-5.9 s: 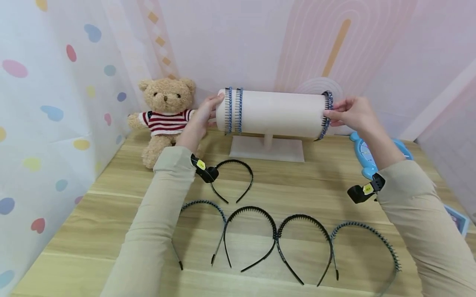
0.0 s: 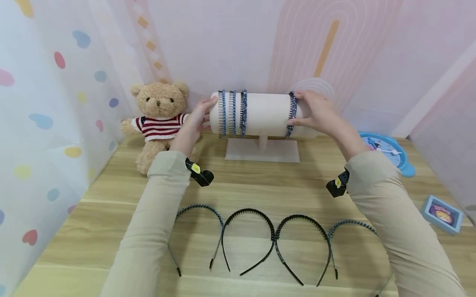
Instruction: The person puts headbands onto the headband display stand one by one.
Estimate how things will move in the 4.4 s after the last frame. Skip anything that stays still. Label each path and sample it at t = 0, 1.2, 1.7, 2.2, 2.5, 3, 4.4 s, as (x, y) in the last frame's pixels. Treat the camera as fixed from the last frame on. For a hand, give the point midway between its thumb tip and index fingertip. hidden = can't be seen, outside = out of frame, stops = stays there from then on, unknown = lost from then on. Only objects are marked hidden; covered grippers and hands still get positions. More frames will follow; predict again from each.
black headband with blue beads: (292, 112) (254, 112) stops
light blue toothed headband: (360, 223) (360, 223) (360, 224) (350, 170) (345, 140) (318, 112) (274, 113)
right hand: (280, 109) (276, 104) (341, 217) unknown

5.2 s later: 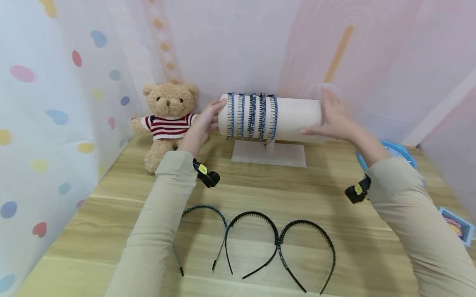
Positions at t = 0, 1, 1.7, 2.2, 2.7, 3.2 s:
black headband with blue beads: (306, 222) (327, 166) (336, 124) (327, 119) (314, 119) (290, 118)

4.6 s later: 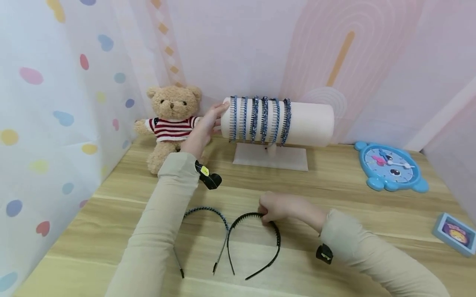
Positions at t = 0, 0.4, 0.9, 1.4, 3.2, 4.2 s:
black toothed headband: (255, 214) (302, 178) (349, 136) (324, 122) (296, 121) (296, 121)
blue and black thin headband: (205, 209) (205, 209) (205, 209) (205, 209) (205, 209) (327, 147)
right hand: (255, 218) (296, 183) (333, 129) (314, 109) (268, 181) (322, 156)

